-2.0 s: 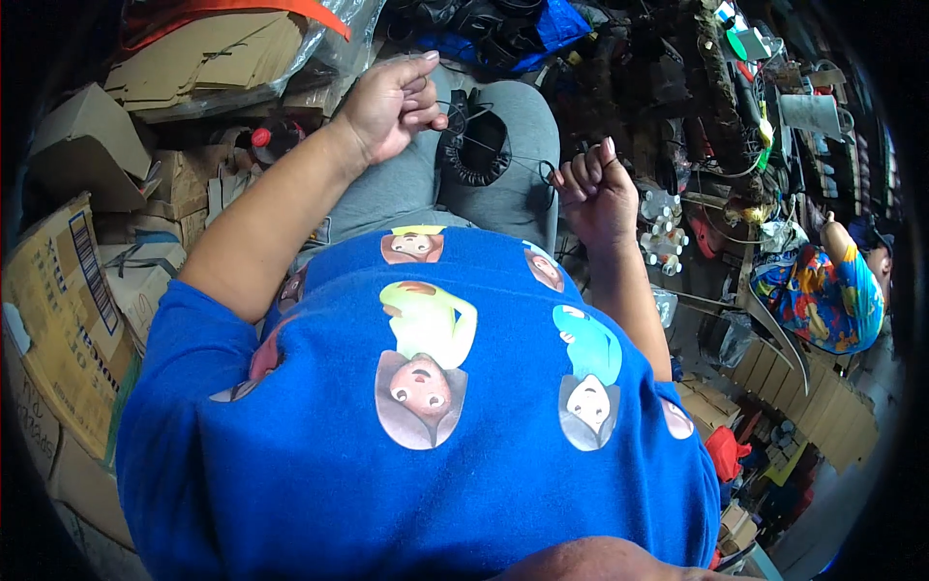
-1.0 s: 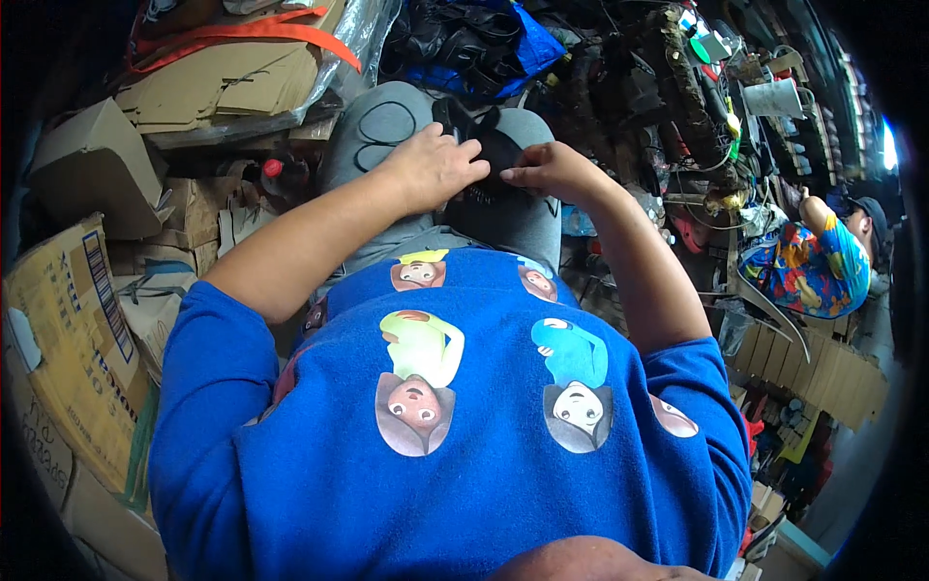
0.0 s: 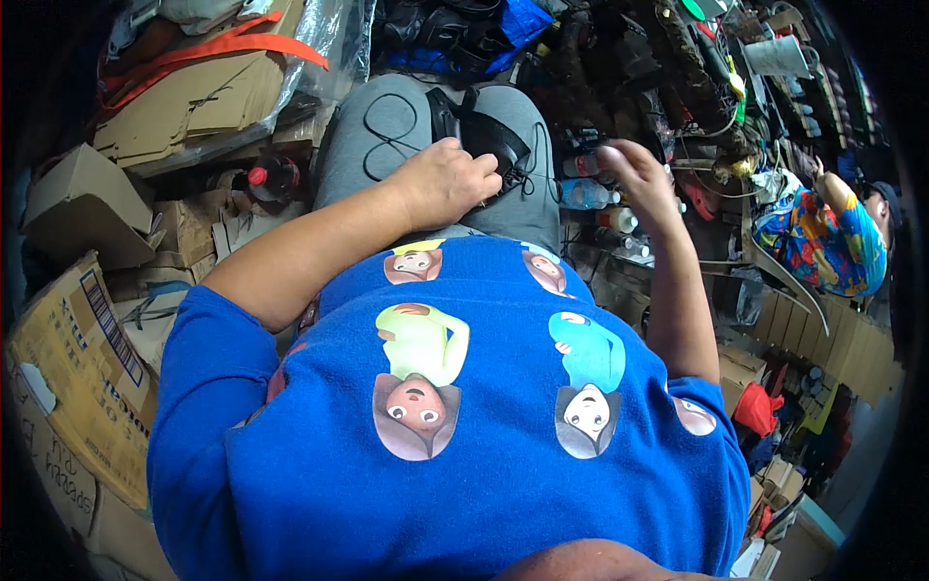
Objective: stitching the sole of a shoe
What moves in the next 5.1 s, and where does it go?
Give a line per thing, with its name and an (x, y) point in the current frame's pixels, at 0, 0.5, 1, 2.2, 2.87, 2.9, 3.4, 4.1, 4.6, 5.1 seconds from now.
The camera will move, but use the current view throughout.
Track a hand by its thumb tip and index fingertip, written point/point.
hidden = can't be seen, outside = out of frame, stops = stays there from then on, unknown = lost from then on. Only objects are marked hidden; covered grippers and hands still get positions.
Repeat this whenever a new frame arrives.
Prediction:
black leather shoe upper: (491, 139) (487, 160) (483, 166) (482, 168) (479, 151) (479, 151) (479, 151) (481, 152) (485, 155) (487, 165)
black stitching thread: (392, 134) (521, 172) (518, 173) (520, 176) (502, 170) (502, 170) (499, 171) stops
left hand: (476, 200)/(477, 189) (491, 142)/(494, 133) (507, 152)/(514, 148) (496, 162)/(511, 156) (421, 172)/(428, 151) (408, 157)/(414, 136) (440, 158)/(463, 148) (456, 160)/(476, 155) (471, 158)/(483, 152) (486, 169)/(486, 159)
right hand: (604, 159)/(602, 160) (549, 189)/(566, 199) (550, 177)/(538, 165) (537, 170)/(526, 164) (528, 180)/(520, 168) (529, 181)/(520, 168) (530, 194)/(513, 171) (527, 180)/(508, 168) (523, 181)/(507, 164) (506, 170)/(506, 166)

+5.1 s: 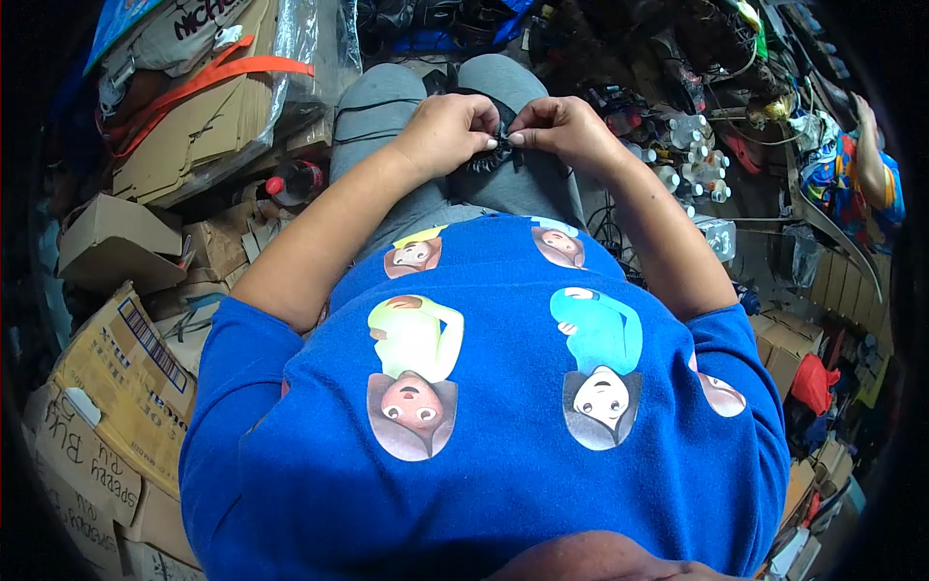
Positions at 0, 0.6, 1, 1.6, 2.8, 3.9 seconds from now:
black leather shoe upper: (492, 138) (495, 132) (498, 131) (474, 125) (474, 125) (470, 148)
black stitching thread: (508, 148) (527, 141) (541, 134) (494, 134) (469, 129) (505, 143)
left hand: (492, 142)/(491, 132) (480, 129)/(483, 123) (484, 133)/(493, 130) (422, 135)/(433, 129) (296, 136)/(300, 112) (487, 140)/(508, 131)
right hand: (514, 140)/(514, 135) (556, 160)/(557, 158) (598, 108)/(600, 104) (556, 140)/(549, 133) (653, 187)/(647, 182) (529, 154)/(519, 141)

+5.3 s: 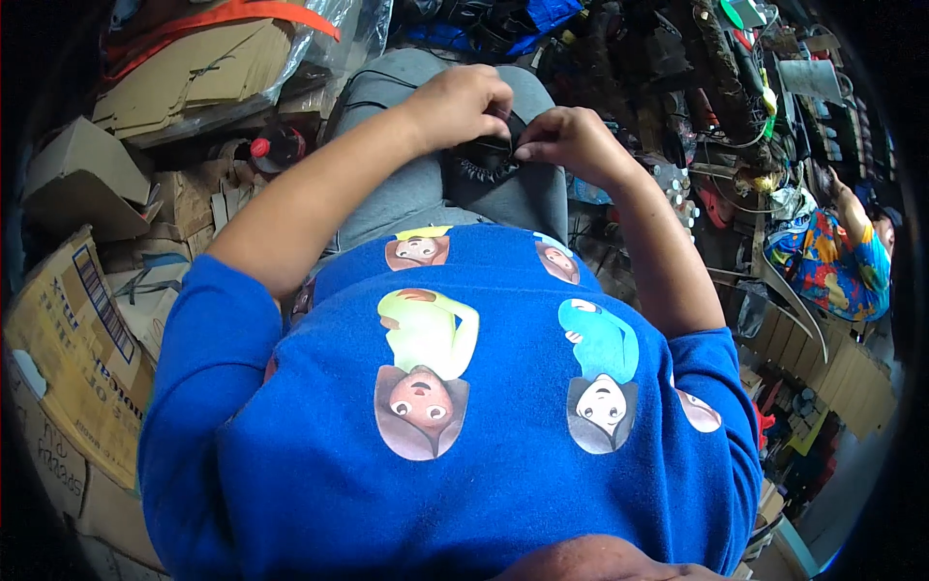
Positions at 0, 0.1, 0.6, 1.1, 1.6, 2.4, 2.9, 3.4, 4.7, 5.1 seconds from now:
black leather shoe upper: (486, 151) (497, 146) (497, 146) (497, 146) (501, 124) (490, 152) (481, 147) (487, 150) (507, 134) (508, 133)
black stitching thread: (512, 150) (524, 147) (535, 131) (494, 134) (391, 106) (524, 157) (519, 152) (528, 150) (497, 119) (496, 120)
left hand: (494, 138)/(499, 122) (475, 144)/(477, 127) (487, 57)/(501, 101) (372, 69)/(382, 65) (476, 177)/(489, 168) (518, 141)/(510, 133) (507, 136)/(521, 140) (510, 142)/(524, 138) (467, 152)/(478, 148) (470, 152)/(479, 144)
right hand: (528, 155)/(527, 147) (544, 142)/(542, 143) (606, 104)/(589, 114) (623, 158)/(614, 151) (529, 159)/(544, 159) (554, 170)/(543, 154) (542, 178)/(538, 157) (551, 160)/(539, 148) (551, 191)/(529, 159) (543, 189)/(527, 160)

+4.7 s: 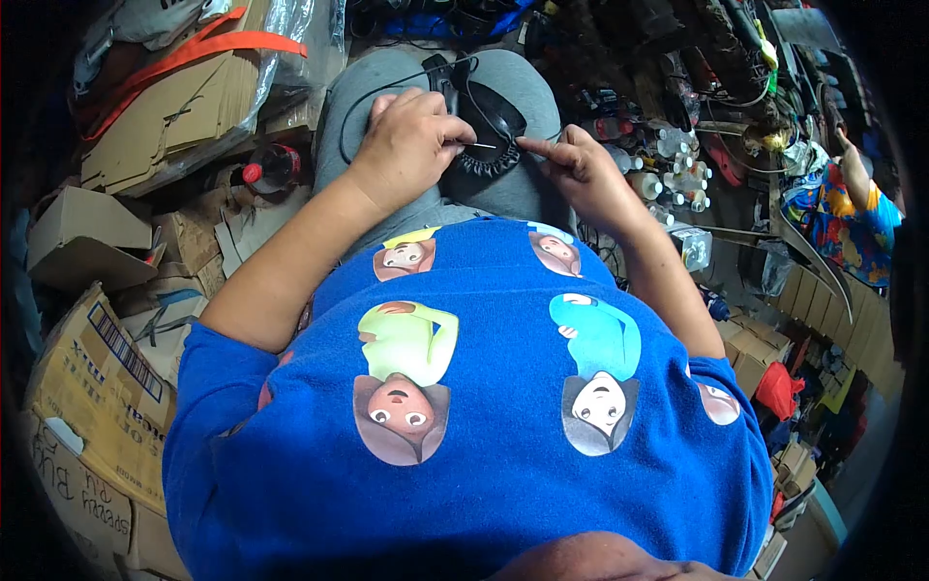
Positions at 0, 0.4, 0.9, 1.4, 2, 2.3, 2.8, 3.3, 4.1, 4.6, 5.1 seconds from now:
black stitching thread: (479, 107) (478, 108) (496, 135) (501, 136) (505, 139) (500, 136) (503, 139) (505, 134) (537, 129) (504, 127) (465, 127)
left hand: (454, 147)/(464, 141) (457, 146)/(465, 136) (465, 141)/(475, 129) (466, 138)/(476, 129) (466, 142)/(479, 135) (459, 141)/(474, 137) (473, 147)/(473, 136) (486, 134)/(481, 125) (486, 139)/(494, 130) (478, 140)/(483, 131) (298, 104)/(303, 104)
right hand: (548, 173)/(520, 144) (540, 172)/(518, 145) (547, 164)/(523, 143) (551, 149)/(522, 139) (540, 158)/(518, 140) (539, 157)/(516, 138) (530, 150)/(518, 132) (522, 140)/(526, 137) (588, 136)/(597, 138) (536, 142)/(531, 134) (635, 106)/(627, 105)

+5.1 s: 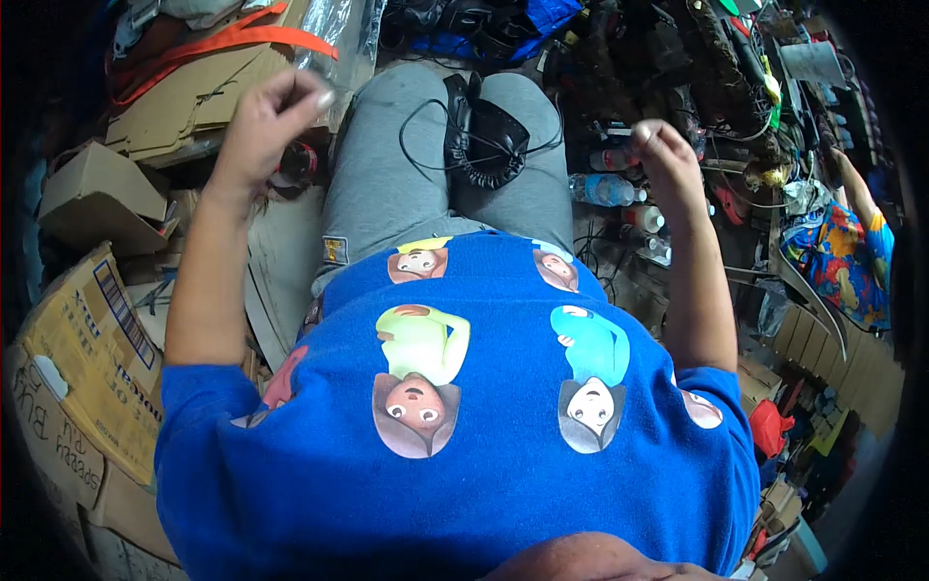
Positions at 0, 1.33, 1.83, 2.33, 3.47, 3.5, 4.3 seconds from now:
black leather shoe upper: (485, 138) (490, 159) (486, 160) (484, 162) (475, 166) (475, 165) (480, 137)
black stitching thread: (476, 142) (524, 153) (518, 156) (519, 154) (508, 155) stops
left hand: (326, 102)/(331, 104) (508, 149)/(509, 139) (509, 151)/(514, 149) (508, 154)/(515, 150) (483, 160)/(506, 158) (486, 159)/(505, 155) (445, 165)/(445, 144)
right hand: (636, 134)/(629, 134) (542, 157)/(537, 148) (531, 165)/(531, 157) (534, 166)/(533, 157) (530, 165)/(521, 162) (529, 164)/(519, 162) (581, 161)/(578, 165)

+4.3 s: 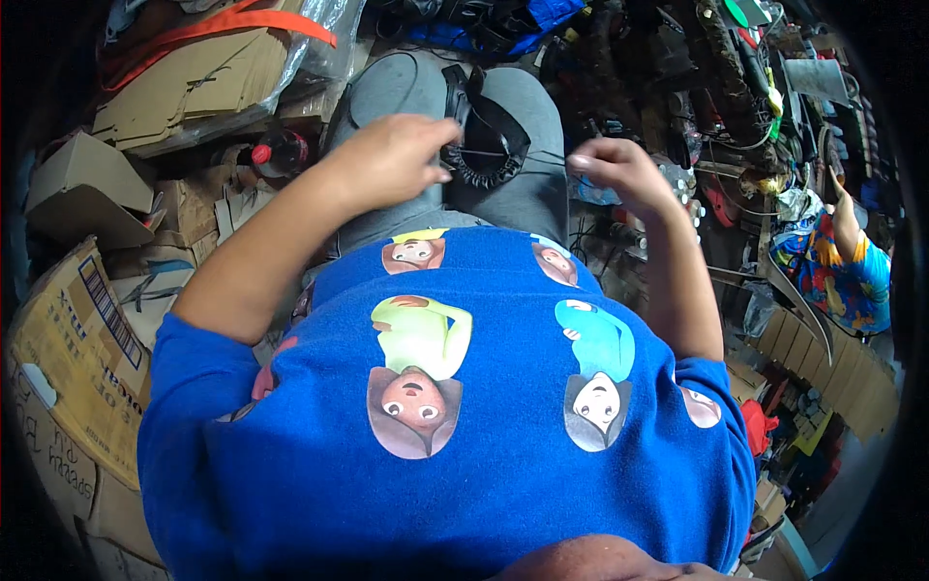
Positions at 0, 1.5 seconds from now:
black stitching thread: (512, 155) (486, 144)
left hand: (443, 160)/(444, 139) (399, 56)/(382, 99)

